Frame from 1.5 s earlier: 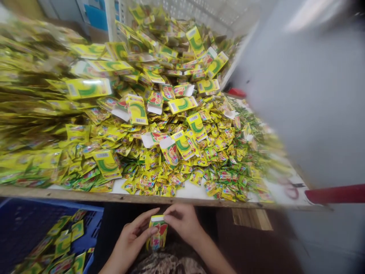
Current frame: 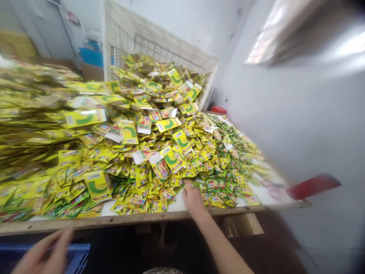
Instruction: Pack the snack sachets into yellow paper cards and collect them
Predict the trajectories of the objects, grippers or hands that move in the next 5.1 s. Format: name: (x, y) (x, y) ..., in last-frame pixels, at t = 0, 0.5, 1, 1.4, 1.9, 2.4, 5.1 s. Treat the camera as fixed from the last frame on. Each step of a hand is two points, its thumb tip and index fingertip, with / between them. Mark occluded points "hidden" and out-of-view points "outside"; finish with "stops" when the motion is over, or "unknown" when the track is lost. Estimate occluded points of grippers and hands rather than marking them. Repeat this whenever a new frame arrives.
yellow paper card with watermelon print: (160, 166) (153, 172) (165, 197) (164, 197) (165, 202) (166, 238) hidden
small bunch of snack sachets: hidden (219, 192) (200, 181) (197, 185) (199, 185) (172, 212) hidden
right hand: (185, 192)/(183, 185) (216, 188)/(218, 184) (198, 174)/(200, 176) (194, 185)/(198, 184) (195, 182)/(197, 180) (173, 214)/(173, 216) (207, 197)/(208, 195)

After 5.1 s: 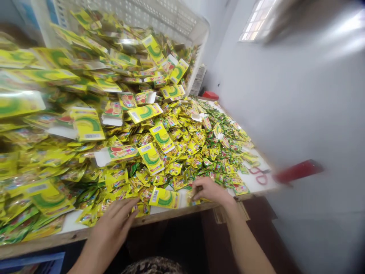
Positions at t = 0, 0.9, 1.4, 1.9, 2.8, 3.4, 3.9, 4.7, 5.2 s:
yellow paper card with watermelon print: (164, 198) (151, 214) (141, 245) (134, 256) (142, 255) (141, 257) (144, 254) (144, 255) hidden
small bunch of snack sachets: (194, 195) (166, 188) (148, 212) hidden hidden hidden hidden hidden hidden
left hand: (138, 214)/(141, 199) (155, 208)/(155, 205) (152, 245)/(156, 230) (128, 229)/(146, 228) (147, 236)/(147, 229) (145, 231)/(143, 237) (141, 231)/(147, 223) (143, 237)/(147, 232) unknown
right hand: (193, 195)/(194, 193) (165, 190)/(165, 183) (148, 220)/(150, 209) (146, 231)/(151, 224) (146, 244)/(147, 232) (147, 232)/(148, 227) (151, 227)/(149, 229) (147, 243)/(151, 236) (209, 192)/(204, 185)

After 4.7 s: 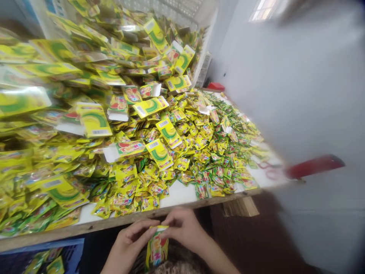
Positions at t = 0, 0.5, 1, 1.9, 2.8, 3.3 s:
yellow paper card with watermelon print: (159, 155) (159, 155) (159, 155) (163, 190) (164, 196) (157, 238)
small bunch of snack sachets: hidden (216, 188) (212, 188) (198, 187) (167, 186) (156, 211)
right hand: (159, 236)/(162, 228) (217, 187)/(213, 180) (215, 189)/(214, 180) (203, 188)/(198, 192) (171, 187)/(166, 188) (162, 212)/(155, 208)

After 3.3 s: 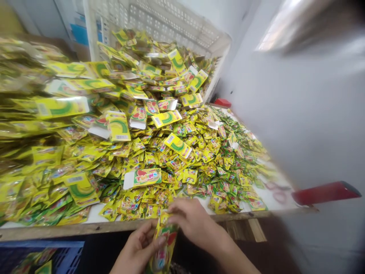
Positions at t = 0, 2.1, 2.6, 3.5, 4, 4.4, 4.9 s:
yellow paper card with watermelon print: (143, 178) (143, 178) (143, 178) (141, 196) (172, 203) (169, 206) (168, 207)
small bunch of snack sachets: hidden hidden (209, 188) (180, 204) (180, 191) (173, 195) (169, 200)
right hand: (170, 218)/(165, 213) (192, 212)/(187, 206) (208, 189)/(208, 187) (183, 206)/(184, 200) (182, 191)/(179, 186) (180, 196)/(174, 191) (174, 201)/(172, 202)

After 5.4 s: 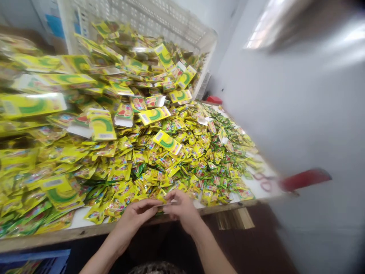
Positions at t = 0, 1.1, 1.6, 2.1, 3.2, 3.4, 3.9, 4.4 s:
yellow paper card with green swirl: (167, 142) (167, 142) (167, 142) (167, 142) (167, 142) (167, 142) (170, 143) (173, 194)
small bunch of green snack sachets: hidden hidden (203, 176) (182, 192) (188, 186) (183, 184) (192, 188) (191, 182)
right hand: (164, 205)/(166, 199) (166, 202)/(162, 197) (202, 173)/(204, 172) (180, 195)/(183, 186) (191, 185)/(193, 178) (186, 186)/(189, 180) (190, 188)/(189, 188) (190, 183)/(188, 180)

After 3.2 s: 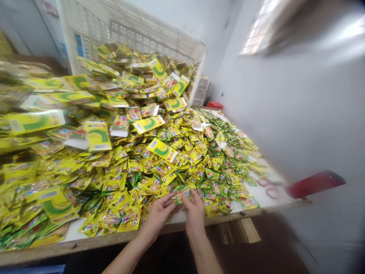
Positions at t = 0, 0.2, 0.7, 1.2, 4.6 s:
yellow paper card with green swirl: (163, 150) (163, 150) (164, 150) (168, 204) hidden
left hand: (179, 201)/(178, 192) (177, 196)/(177, 195) (161, 159)/(172, 150) (169, 204)/(168, 204) unknown
right hand: (185, 194)/(189, 186) (181, 195)/(186, 189) (184, 197)/(185, 196) (183, 192)/(182, 188) (183, 204)/(177, 202)

